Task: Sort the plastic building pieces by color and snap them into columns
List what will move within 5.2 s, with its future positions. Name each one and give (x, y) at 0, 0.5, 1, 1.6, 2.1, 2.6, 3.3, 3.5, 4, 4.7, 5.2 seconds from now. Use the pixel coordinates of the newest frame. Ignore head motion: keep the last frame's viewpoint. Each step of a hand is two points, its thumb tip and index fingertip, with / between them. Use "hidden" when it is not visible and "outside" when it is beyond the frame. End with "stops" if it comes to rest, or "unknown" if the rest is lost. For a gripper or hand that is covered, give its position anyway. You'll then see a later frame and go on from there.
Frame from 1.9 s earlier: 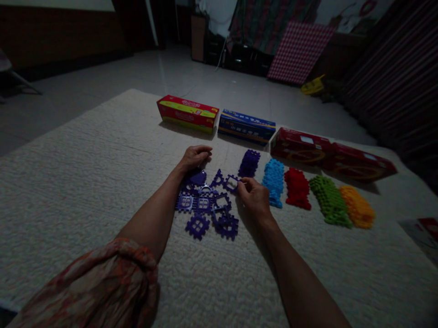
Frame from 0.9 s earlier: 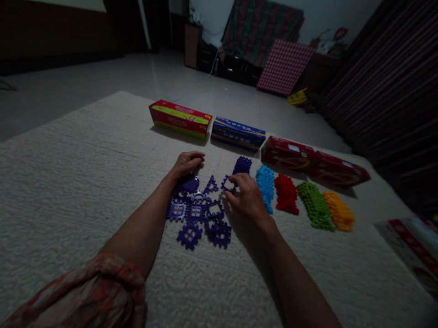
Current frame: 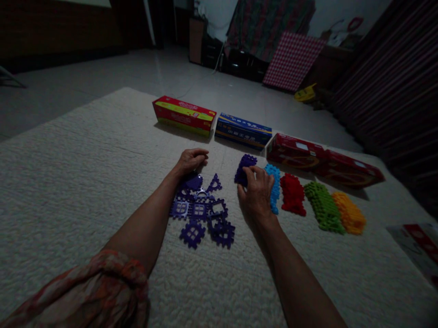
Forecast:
solid purple square piece: (194, 182) (194, 182) (193, 179) (223, 194) (218, 202) (220, 202) (223, 203) (223, 203) (223, 203) (218, 204) (233, 191)
solid purple square piece: hidden hidden hidden hidden hidden (220, 194) (242, 178) (242, 178) hidden hidden hidden
left hand: (206, 158)/(208, 154) (190, 148)/(190, 141) (189, 148)/(189, 141) (199, 154)/(204, 150) stops
right hand: (242, 184)/(242, 168) (215, 188)/(212, 182) (192, 182)/(199, 176) (227, 198)/(229, 193) (226, 212)/(223, 199) (226, 201)/(223, 189) (245, 186)/(244, 173) (245, 186)/(245, 172) (233, 200)/(227, 192) (224, 212)/(217, 203) (238, 192)/(231, 186)

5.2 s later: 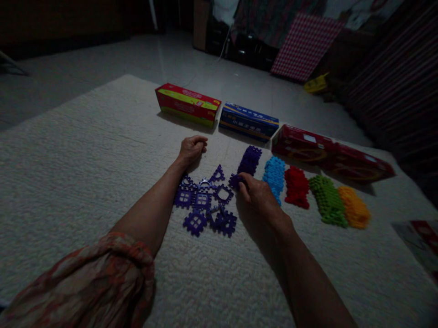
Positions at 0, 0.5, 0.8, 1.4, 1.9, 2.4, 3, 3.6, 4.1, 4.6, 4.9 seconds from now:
solid purple square piece: (236, 182) (238, 183) (247, 175) (245, 172) (244, 172) hidden hidden hidden hidden hidden hidden
purple square piece with rounded hole: (223, 194) (223, 194) (223, 194) (223, 194) (223, 194) (223, 194) (235, 187) (238, 192) (228, 199) (230, 197) (231, 200)
right hand: (241, 184)/(235, 178) (243, 183)/(238, 177) (253, 175)/(248, 173) (252, 172)/(245, 169) (253, 174)/(249, 166) (228, 192)/(228, 193) (237, 185)/(238, 181) (234, 200)/(231, 193) (235, 207)/(218, 195) (228, 199)/(229, 193) (234, 195)/(229, 199)

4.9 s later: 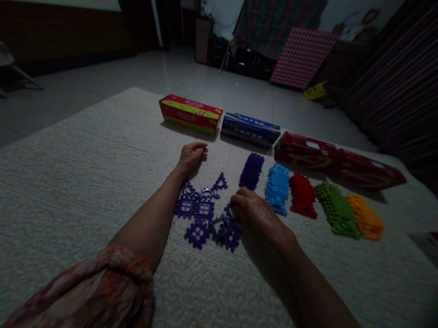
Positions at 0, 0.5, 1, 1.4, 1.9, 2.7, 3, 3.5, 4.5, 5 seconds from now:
purple square piece with rounded hole: (234, 210) (245, 193) (247, 184) (247, 183) (247, 183) hidden hidden hidden hidden hidden
purple square frame piece: (227, 234) (227, 234) (227, 234) (227, 234) (227, 234) (227, 234) (227, 236) (234, 230) (226, 219) (232, 207)
purple square window piece: hidden hidden hidden hidden hidden hidden (225, 241) (232, 234) (222, 223) (223, 222)
left hand: (205, 150)/(207, 146) (205, 151)/(207, 146) (205, 151)/(207, 146) (204, 151)/(207, 146) (204, 151)/(206, 146) (200, 162)/(202, 157) (196, 183)/(200, 178) (210, 178)/(212, 172) stops
right hand: (237, 204)/(232, 208) (252, 188)/(250, 186) (255, 182)/(253, 180) (255, 181)/(255, 178) (255, 181)/(255, 176) (229, 212)/(228, 200) (216, 253)/(222, 214) (226, 241)/(231, 208) (223, 233)/(222, 206) (233, 220)/(236, 198)

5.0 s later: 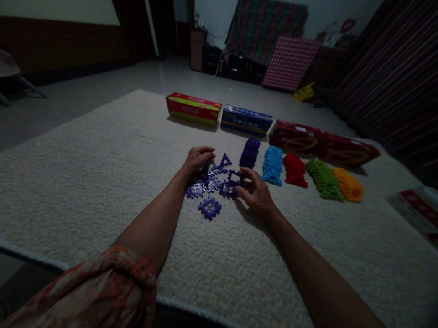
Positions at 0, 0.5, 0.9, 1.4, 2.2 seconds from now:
purple square frame piece: (235, 179) (242, 176) (240, 178) (238, 177) (247, 163)
right hand: (237, 187)/(239, 170) (242, 184)/(243, 169) (246, 176)/(243, 174) (246, 172)/(244, 172) (252, 161)/(251, 158)

